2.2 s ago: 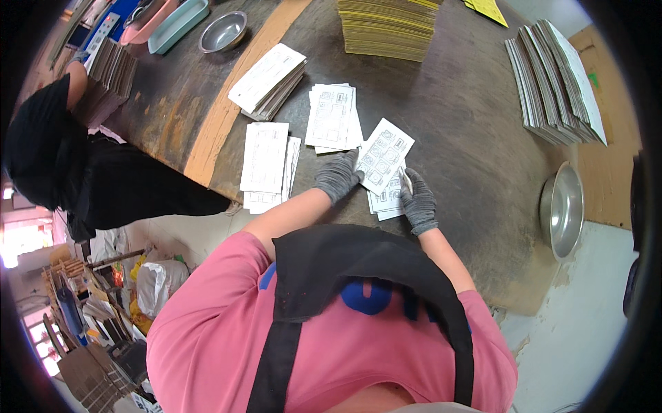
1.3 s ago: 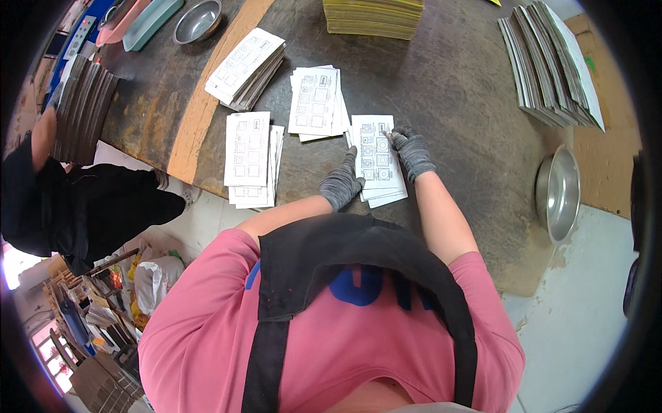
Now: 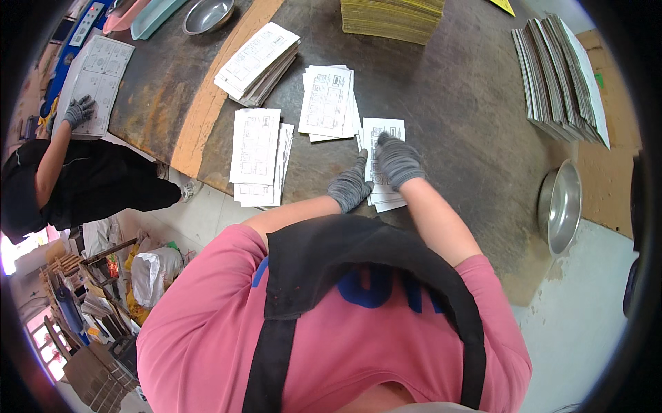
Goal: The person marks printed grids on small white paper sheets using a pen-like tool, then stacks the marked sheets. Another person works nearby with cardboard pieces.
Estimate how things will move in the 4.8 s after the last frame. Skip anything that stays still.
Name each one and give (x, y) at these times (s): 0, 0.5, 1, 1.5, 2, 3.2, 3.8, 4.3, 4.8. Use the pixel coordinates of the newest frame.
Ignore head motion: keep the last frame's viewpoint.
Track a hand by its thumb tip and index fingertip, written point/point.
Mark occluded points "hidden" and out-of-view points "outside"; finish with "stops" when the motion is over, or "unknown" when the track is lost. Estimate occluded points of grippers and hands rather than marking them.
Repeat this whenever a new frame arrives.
white pen-like tool: hidden (422, 151) (363, 102) (399, 87) (422, 146) hidden hidden hidden hidden
bunch of white printed sheets: (329, 102) (329, 102) (334, 102) (319, 85) (345, 136) (397, 163) (398, 159) stops
left hand: (369, 187)/(360, 155) (341, 131)/(322, 104) (336, 113)/(302, 93) (318, 93)/(305, 79) (340, 136)/(333, 127) (377, 201)/(386, 174) (293, 170)/(285, 154) (279, 172)/(270, 164) (278, 165)/(269, 160)
right hand: (381, 144)/(382, 143) (415, 165)/(416, 150) (358, 108)/(355, 97) (395, 104)/(389, 91) (409, 153)/(414, 147) (406, 166)/(409, 158) stops

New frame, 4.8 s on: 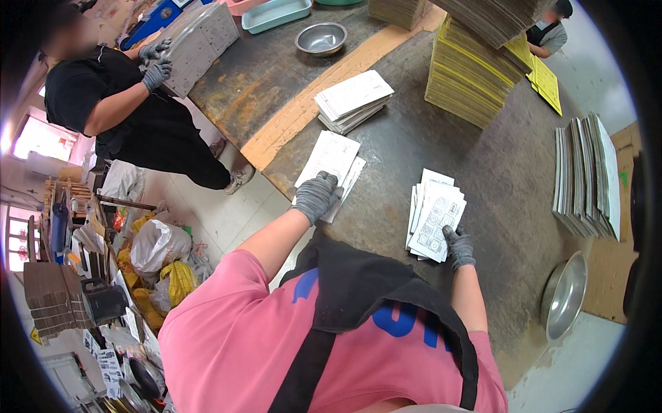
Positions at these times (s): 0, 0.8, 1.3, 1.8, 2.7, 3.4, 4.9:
white pen-like tool: hidden hidden hidden hidden hidden (460, 222) (441, 219)
bunch of white printed sheets: (437, 220) (436, 222) (435, 223) (434, 224) (444, 218) (400, 149) (400, 150)
left hand: (340, 190)/(332, 183) (354, 118)/(347, 96) (351, 125)/(344, 103) (350, 129)/(344, 103) (422, 220)/(416, 204) (381, 152)/(374, 129) (407, 221)/(409, 196)

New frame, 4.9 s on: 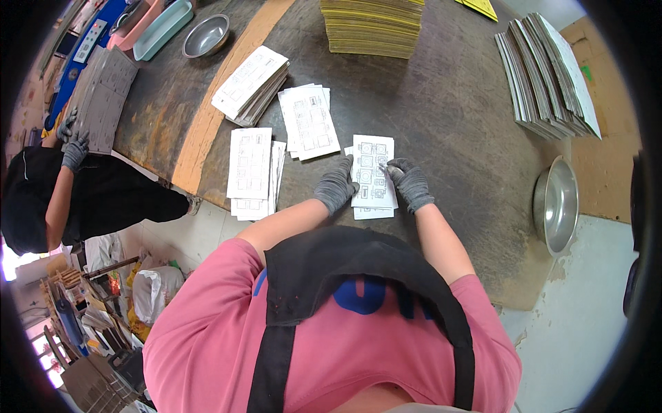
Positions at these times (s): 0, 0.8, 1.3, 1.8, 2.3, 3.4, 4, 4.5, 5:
white pen-like tool: (391, 169) (392, 186) (378, 194) (391, 186) (403, 179) (394, 189) (393, 189) hidden hidden
white sheet with printed grid: (373, 170) (373, 170) (373, 170) (373, 170) (377, 175) (347, 153) (315, 134) (329, 128) (379, 90)
left hand: (355, 185)/(348, 158) (356, 190)/(350, 163) (355, 188)/(349, 162) (357, 189)/(350, 162) (351, 183)/(350, 168) (312, 156)/(314, 143) (287, 137)/(287, 125) (302, 130)/(303, 118) (340, 93)/(336, 84)
right hand: (387, 169)/(390, 166) (394, 181)/(396, 183) (378, 193)/(383, 191) (374, 187)/(377, 187) (396, 186)/(397, 178) (390, 205)/(389, 191) (388, 198)/(387, 188) (388, 194)/(387, 182) (395, 198)/(395, 185)

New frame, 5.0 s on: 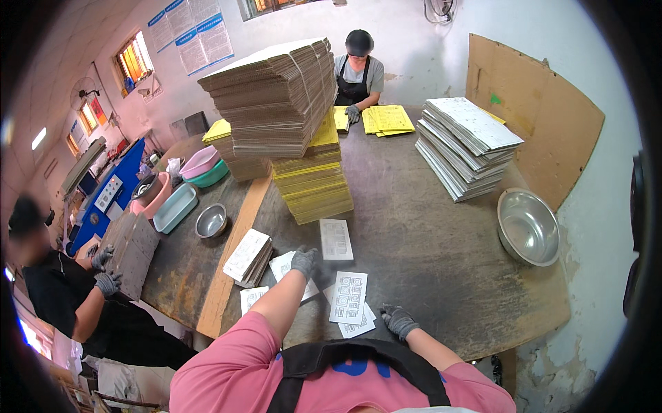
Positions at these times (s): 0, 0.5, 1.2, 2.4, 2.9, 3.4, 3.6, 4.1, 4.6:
white pen-like tool: hidden hidden (373, 295) (363, 307) (366, 308) (369, 309) (367, 312) (374, 325) (376, 312)
white sheet with printed grid: (349, 297) (349, 297) (350, 300) (348, 300) (348, 300) (345, 300) (342, 300) (318, 253) (318, 253)
left hand: (314, 253)/(310, 247) (337, 315)/(332, 310) (346, 325)/(338, 305) (347, 325)/(339, 305) (347, 324)/(341, 305) (341, 322)/(335, 313) (344, 320)/(339, 319) (323, 267)/(313, 261) (344, 338)/(342, 316)
right hand: (382, 316)/(379, 307) (373, 316)/(372, 307) (370, 298)/(373, 294) (359, 305)/(363, 304) (353, 314)/(357, 311) (372, 314)/(368, 300) (371, 318)/(366, 304) (372, 333)/(373, 325) (369, 314)/(378, 311)

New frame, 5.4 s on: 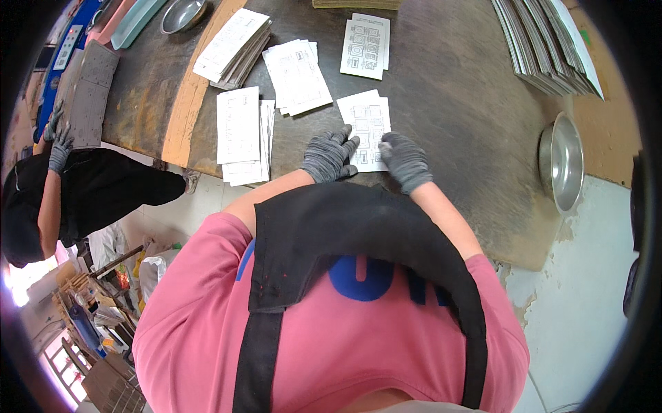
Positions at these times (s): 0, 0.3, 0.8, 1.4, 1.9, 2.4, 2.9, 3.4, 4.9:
white pen-like tool: (385, 147) (384, 155) (380, 148) (405, 143) (390, 136) (387, 110) (374, 124) (367, 124) (348, 80)
white sheet with printed grid: (369, 134) (369, 134) (369, 134) (375, 101) (371, 51) (371, 51) (371, 51) (371, 51) hidden
white sheet with printed grid: (354, 97) (354, 97) (354, 97) (354, 97) (369, 129) (362, 31) stops
left hand: (353, 171)/(353, 138) (355, 170)/(355, 137) (350, 157)/(349, 131) (362, 113)/(353, 105) (348, 153)/(346, 129) (351, 154)/(352, 132) (352, 154)/(354, 132) (349, 151)/(349, 129) (285, 81)/(272, 71)
right hand: (377, 150)/(380, 143) (375, 155)/(383, 150) (375, 151)/(379, 141) (402, 149)/(405, 139) (387, 134)/(391, 130) (382, 109)/(385, 109) (373, 123)/(374, 119) (366, 126)/(369, 118) (347, 87)/(346, 81)

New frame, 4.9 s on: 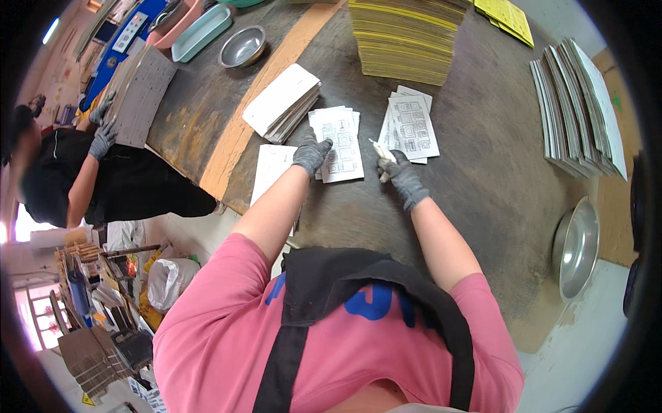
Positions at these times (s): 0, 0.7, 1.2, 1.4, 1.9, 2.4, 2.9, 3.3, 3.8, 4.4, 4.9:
white pen-like tool: (384, 153) (401, 170) (425, 185) (422, 190) (443, 188) (451, 182) (457, 186) (461, 186) (460, 185) (465, 197) (435, 134)
bunch of white printed sheets: (337, 144) (371, 168) (389, 182) (390, 186) (413, 206) (418, 189) (423, 185) (424, 187) (424, 181) (448, 196) (452, 202)
left hand: (326, 142)/(316, 129) (359, 169)/(356, 156) (365, 188)/(369, 173) (372, 195)/(367, 183) (394, 235)/(392, 178) (393, 216)/(392, 170) (399, 236)/(408, 195) (394, 233)/(414, 209) (399, 237)/(410, 203) (408, 211)/(409, 171) (388, 122)/(378, 117)
right hand: (381, 160)/(382, 153) (397, 179)/(392, 166) (421, 193)/(418, 163) (420, 201)/(411, 167) (439, 209)/(422, 148) (447, 204)/(436, 144) (453, 212)/(440, 149) (452, 208)/(442, 155) (449, 208)/(443, 161) (457, 205)/(454, 188) (427, 141)/(432, 134)

